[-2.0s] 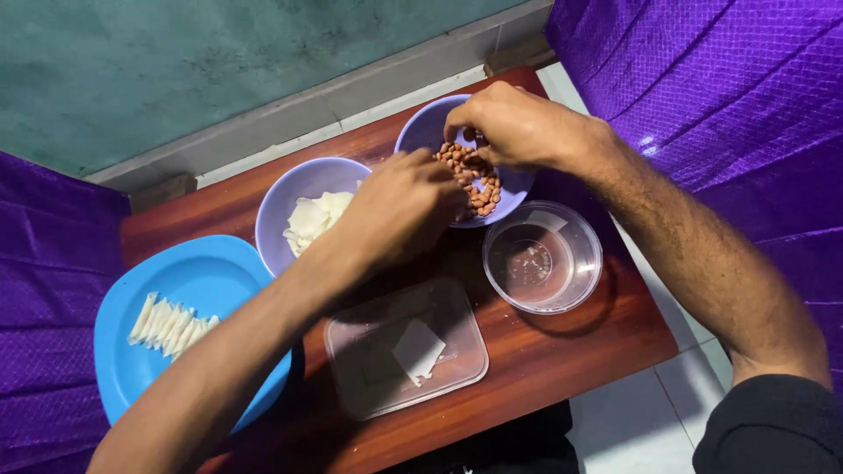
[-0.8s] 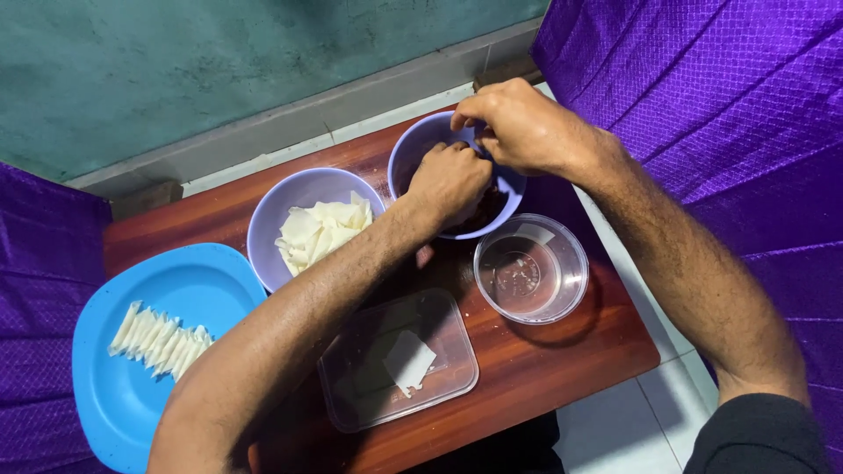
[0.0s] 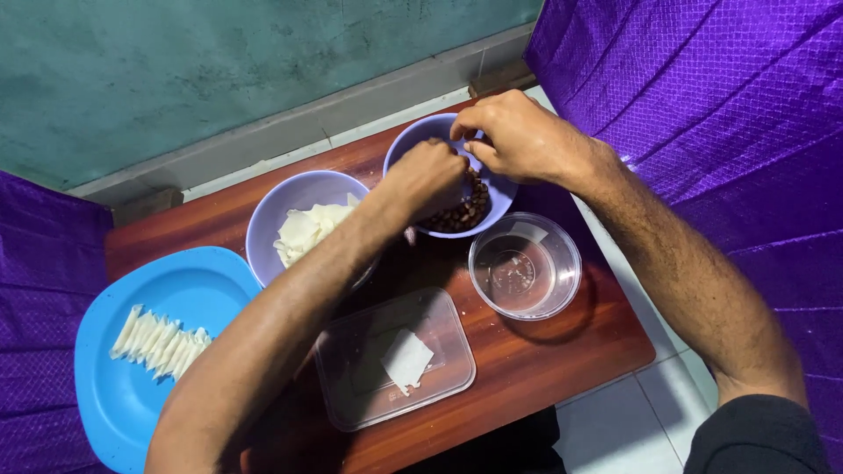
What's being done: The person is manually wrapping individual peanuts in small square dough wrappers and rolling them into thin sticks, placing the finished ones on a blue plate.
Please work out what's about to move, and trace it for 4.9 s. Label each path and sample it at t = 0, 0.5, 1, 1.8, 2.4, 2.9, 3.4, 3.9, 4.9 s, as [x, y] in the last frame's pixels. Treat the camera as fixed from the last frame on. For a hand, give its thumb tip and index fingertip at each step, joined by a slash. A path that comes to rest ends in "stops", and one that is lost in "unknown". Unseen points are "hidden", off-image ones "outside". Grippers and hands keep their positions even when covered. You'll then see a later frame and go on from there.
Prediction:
brown peanut: hidden [436, 145] [408, 281] [401, 374] [404, 376] hidden hidden hidden hidden
left hand: [456, 176]/[447, 174] [429, 162]/[431, 145] [387, 291]/[386, 290] [395, 378]/[392, 377] [399, 379]/[395, 378] [398, 376]/[395, 376] [397, 378]/[395, 374] [397, 367]/[396, 366] [401, 370]/[396, 366]
right hand: [475, 147]/[459, 135] [444, 158]/[433, 146] [425, 285]/[406, 271] [411, 375]/[407, 372] [417, 374]/[413, 374] [411, 377]/[411, 375] [407, 369]/[409, 365] [406, 365]/[406, 363] [409, 364]/[413, 366]

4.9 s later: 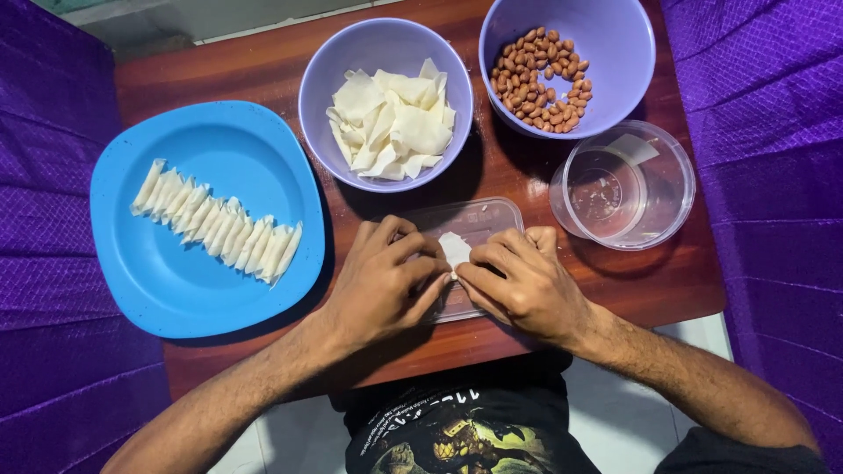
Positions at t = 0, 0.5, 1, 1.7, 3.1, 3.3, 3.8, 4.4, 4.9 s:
left hand: [447, 276]/[440, 271] [452, 276]/[443, 274] [453, 270]/[443, 270] [450, 277]/[438, 273] [454, 262]/[443, 257] [456, 266]/[442, 258] [455, 270]/[444, 262] [450, 265]/[446, 254] [456, 257]/[441, 255]
right hand: [462, 269]/[464, 272] [461, 268]/[461, 270] [462, 271]/[463, 272] [462, 269]/[464, 271] [464, 258]/[470, 261] [466, 256]/[470, 259] stops

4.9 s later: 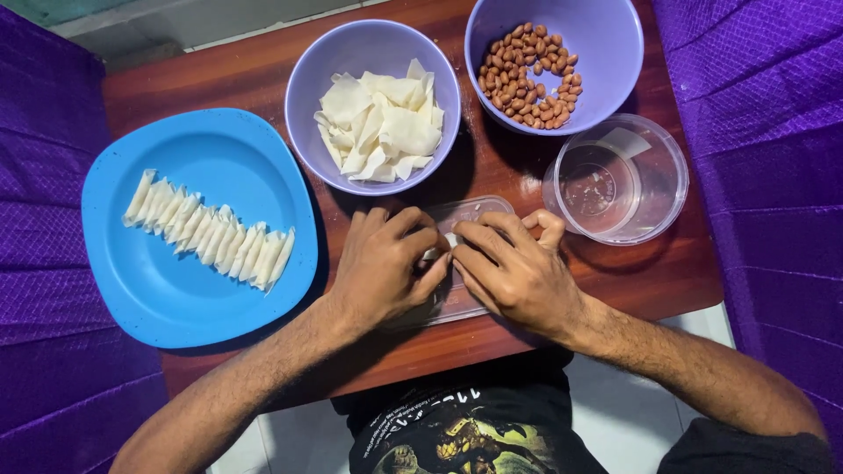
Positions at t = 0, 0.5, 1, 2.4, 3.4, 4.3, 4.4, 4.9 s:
white dough wrapper rolled into a stick: [449, 244] [450, 244] [447, 240] [444, 250] [476, 270] [469, 269] [471, 278] [465, 277]
left hand: [448, 256]/[433, 254] [440, 260]/[435, 255] [441, 246]/[433, 243] [434, 251]/[433, 245] [480, 283]/[488, 263] [463, 288]/[471, 276] [465, 292]/[476, 279] [460, 289]/[469, 281]
right hand: [457, 252]/[458, 252] [458, 247]/[459, 246] [456, 239]/[453, 236] [447, 245]/[455, 239] [511, 255]/[512, 265] [511, 327]/[517, 291] [500, 317]/[506, 284] [494, 307]/[505, 273]

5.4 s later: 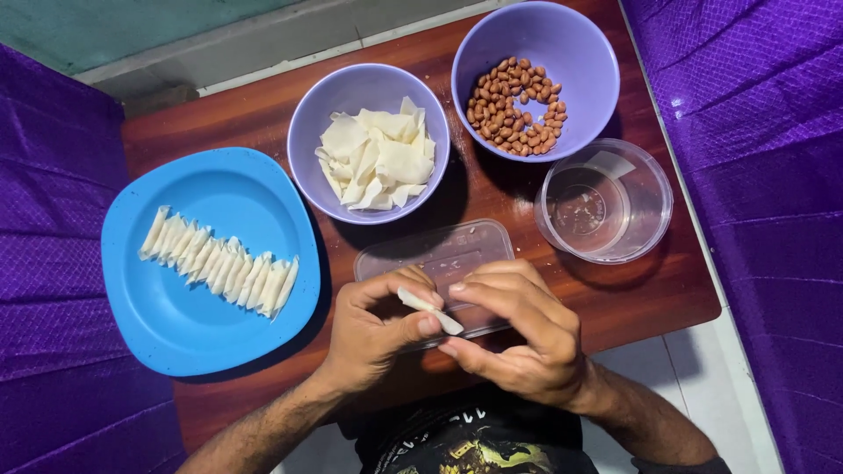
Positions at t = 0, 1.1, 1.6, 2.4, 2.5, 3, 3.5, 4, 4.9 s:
left hand: [438, 327]/[435, 310] [438, 330]/[439, 308] [440, 332]/[439, 311] [440, 338]/[438, 310] [439, 336]/[437, 311] [439, 333]/[436, 310] [438, 330]/[437, 307] [437, 332]/[436, 310] [439, 321]/[428, 290]
right hand: [446, 344]/[458, 291] [435, 349]/[442, 304] [432, 349]/[441, 307] [436, 359]/[465, 304] [432, 361]/[457, 310] [436, 348]/[466, 315] [448, 321]/[454, 314] [448, 325]/[454, 315] [433, 316]/[427, 281]

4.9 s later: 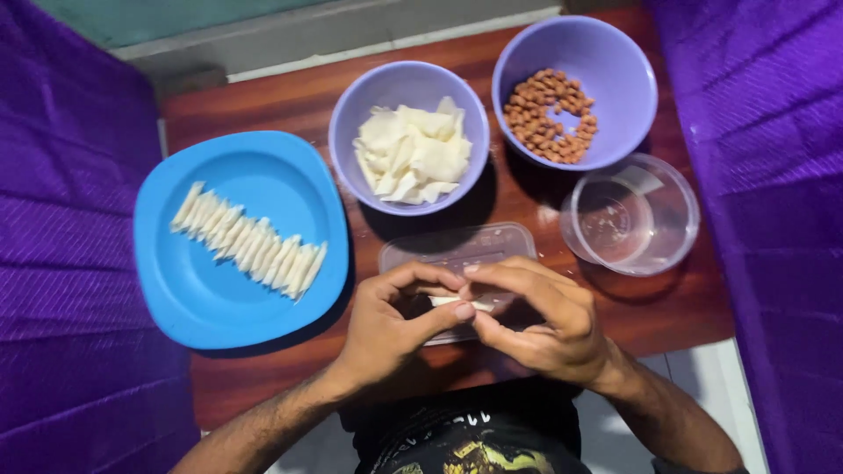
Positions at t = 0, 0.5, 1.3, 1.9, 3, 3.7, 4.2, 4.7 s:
white dough wrapper rolled into a stick: [461, 304] [391, 346] [156, 257] [179, 255] hidden hidden hidden hidden
crumpled clump of dough wrappers: hidden hidden hidden hidden [373, 164] [373, 133] [386, 137] [385, 132]
left hand: [474, 314]/[463, 284] [366, 359]/[358, 333] [141, 270]/[137, 264] [159, 270]/[163, 264] [194, 261]/[185, 238] [384, 168]/[356, 120] [351, 164]/[344, 150] [369, 152]/[363, 124]
right hand: [472, 307]/[471, 272] [408, 356]/[376, 315] [178, 249]/[161, 252] [200, 233]/[198, 240] [420, 209]/[354, 146] [402, 159]/[391, 143] [416, 132]/[400, 131] [401, 143]/[392, 147]

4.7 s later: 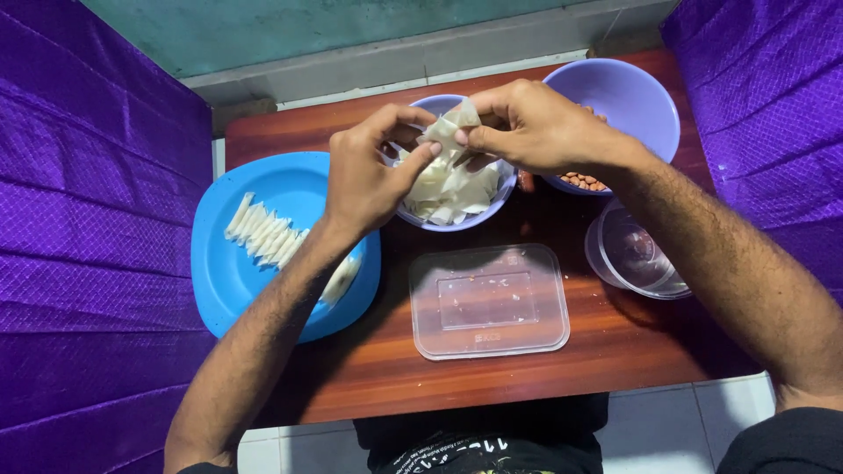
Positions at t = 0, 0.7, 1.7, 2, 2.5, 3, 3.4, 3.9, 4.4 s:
crumpled clump of dough wrappers: [450, 130] [467, 120] [453, 181] [455, 190] hidden hidden hidden hidden hidden
thin square dough wrapper: hidden hidden hidden hidden hidden [430, 159] [445, 131] [428, 161] [441, 167]
left hand: [433, 150]/[431, 124] [407, 164]/[423, 135] [406, 149]/[392, 159] [405, 168]/[394, 170] [404, 170]/[419, 159] [405, 159]/[410, 145] [402, 164]/[411, 138] [410, 157]/[403, 131] [440, 191]/[428, 164]
right hand: [462, 142]/[451, 147] [478, 150]/[448, 128] [465, 179]/[447, 170] [487, 157]/[480, 142] [470, 157]/[455, 135] [456, 184]/[452, 169] [463, 126]/[457, 131] [438, 163]/[429, 139] [455, 169]/[440, 145]

